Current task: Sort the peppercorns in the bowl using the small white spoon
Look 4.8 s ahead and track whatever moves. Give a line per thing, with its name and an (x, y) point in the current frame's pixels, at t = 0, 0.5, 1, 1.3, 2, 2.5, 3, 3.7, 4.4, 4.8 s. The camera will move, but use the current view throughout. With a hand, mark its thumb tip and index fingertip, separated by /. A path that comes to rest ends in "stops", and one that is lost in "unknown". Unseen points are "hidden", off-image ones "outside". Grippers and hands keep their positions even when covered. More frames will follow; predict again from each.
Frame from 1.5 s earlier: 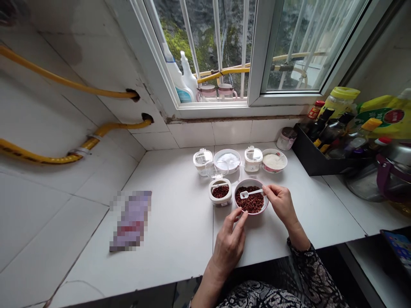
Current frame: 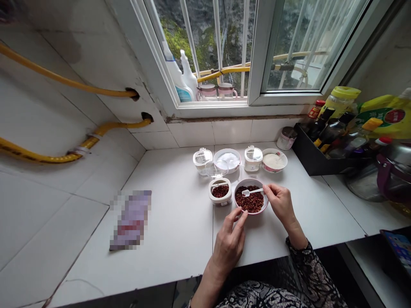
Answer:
small white plastic spoon: (252, 192) (236, 185) (250, 186) (247, 190) (248, 194) (250, 195) (238, 185) (253, 191) stops
right hand: (263, 185)/(265, 197) (248, 181)/(248, 193) (261, 182)/(262, 194) (256, 184)/(259, 197) (256, 187)/(261, 200) (261, 187)/(265, 200) (251, 181)/(251, 193) (263, 186)/(268, 200) (259, 187)/(265, 201) (263, 187)/(269, 200)

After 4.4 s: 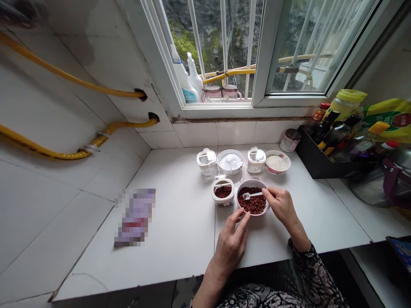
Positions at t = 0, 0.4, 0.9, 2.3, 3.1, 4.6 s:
small white plastic spoon: (252, 195) (254, 195) (234, 188) (249, 198) (243, 187) (254, 198)
right hand: (262, 189)/(267, 203) (266, 188)/(271, 202) (247, 186)/(248, 198) (259, 190)/(266, 205) (256, 181)/(261, 197) (266, 192)/(273, 207)

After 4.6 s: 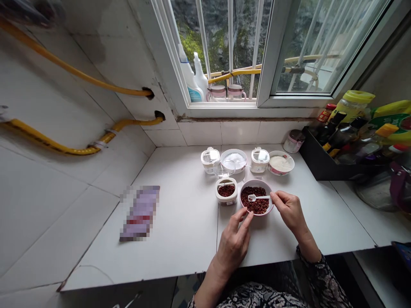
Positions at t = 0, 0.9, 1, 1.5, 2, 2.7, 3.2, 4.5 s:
small white plastic spoon: (258, 198) (257, 198) (258, 198) (238, 189) (258, 192) (256, 196) (235, 190) (257, 194)
right hand: (270, 193)/(277, 207) (270, 193)/(277, 208) (270, 193)/(277, 208) (251, 189)/(253, 202) (268, 189)/(275, 203) (267, 190)/(275, 205) (246, 190)/(249, 202) (268, 188)/(274, 203)

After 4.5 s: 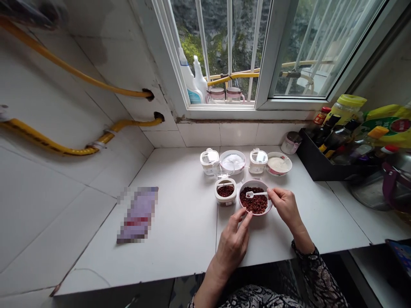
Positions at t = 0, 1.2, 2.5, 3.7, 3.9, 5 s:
small white plastic spoon: (256, 194) (250, 194) (235, 191) (256, 196) (256, 196) (253, 187)
right hand: (267, 188)/(272, 203) (259, 189)/(263, 203) (245, 191)/(248, 204) (267, 190)/(273, 204) (267, 190)/(274, 205) (260, 179)/(272, 188)

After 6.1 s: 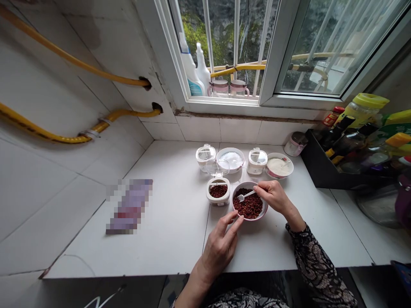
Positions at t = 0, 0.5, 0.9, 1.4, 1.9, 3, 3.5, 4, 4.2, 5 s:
small white plastic spoon: (246, 195) (248, 193) (248, 190) (229, 189) (244, 195) (245, 199) (248, 195) (229, 186) (229, 188) (246, 195)
right hand: (253, 187)/(266, 196) (257, 183)/(268, 194) (257, 181)/(267, 191) (242, 189)/(244, 198) (250, 187)/(261, 198) (253, 190)/(266, 199) (256, 186)/(267, 197) (244, 186)/(249, 197) (242, 189)/(245, 198) (256, 186)/(267, 196)

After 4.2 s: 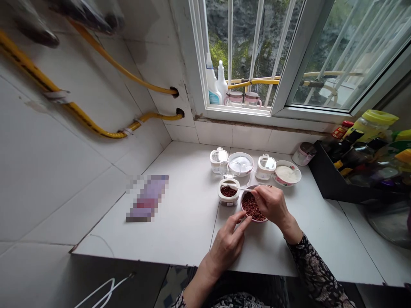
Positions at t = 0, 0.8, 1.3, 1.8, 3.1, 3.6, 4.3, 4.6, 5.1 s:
small white plastic spoon: (240, 189) (254, 198) (255, 201) (254, 206) (242, 190) (252, 198) (255, 196) (252, 191) (241, 190)
right hand: (252, 191)/(253, 200) (264, 190)/(275, 201) (263, 192)/(273, 204) (261, 197)/(273, 208) (256, 187)/(261, 200) (259, 192)/(272, 203) (263, 188)/(275, 200) (263, 184)/(272, 199) (257, 191)/(258, 201)

